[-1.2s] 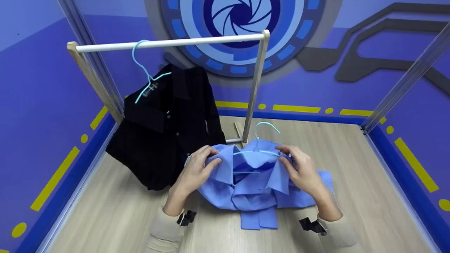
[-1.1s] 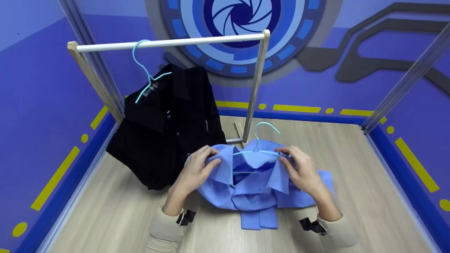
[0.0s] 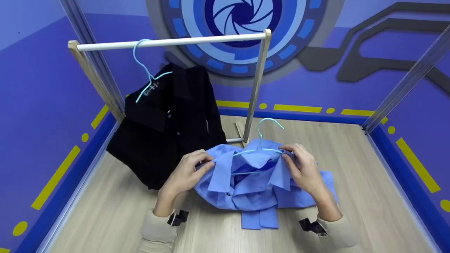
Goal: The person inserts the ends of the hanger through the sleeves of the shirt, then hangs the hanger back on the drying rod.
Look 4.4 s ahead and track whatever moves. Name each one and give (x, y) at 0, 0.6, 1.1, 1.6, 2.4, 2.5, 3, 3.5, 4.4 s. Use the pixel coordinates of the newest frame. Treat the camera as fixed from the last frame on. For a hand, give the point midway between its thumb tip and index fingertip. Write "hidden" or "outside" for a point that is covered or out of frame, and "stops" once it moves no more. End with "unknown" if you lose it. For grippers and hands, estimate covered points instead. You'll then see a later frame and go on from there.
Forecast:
light blue shirt: (253, 181) (254, 179) (254, 178) (253, 176) (249, 168) (248, 167) (243, 164) (237, 161) (230, 154)
turquoise hanger: (259, 148) (254, 139) (249, 135) (242, 131) (221, 119) (217, 117) (208, 115) (197, 112) (183, 106)
left hand: (217, 166) (213, 163) (210, 162) (206, 161) (192, 159) (190, 158) (184, 158) (175, 159) (166, 157)
right hand: (283, 153) (289, 149) (299, 146) (305, 150) (298, 168) (296, 168) (292, 170) (287, 170) (287, 180)

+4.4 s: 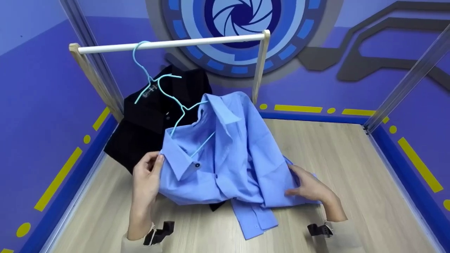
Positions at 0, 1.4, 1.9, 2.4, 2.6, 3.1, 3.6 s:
light blue shirt: (231, 155) (227, 142) (226, 137) (225, 133) (224, 132) (222, 133) (219, 135)
turquoise hanger: (184, 108) (182, 88) (184, 80) (183, 75) (184, 73) (187, 74) (188, 76)
left hand: (166, 158) (167, 142) (167, 135) (167, 129) (168, 128) stops
right hand: (288, 180) (283, 182) (280, 177) (281, 177) (279, 176) (271, 179) (259, 184)

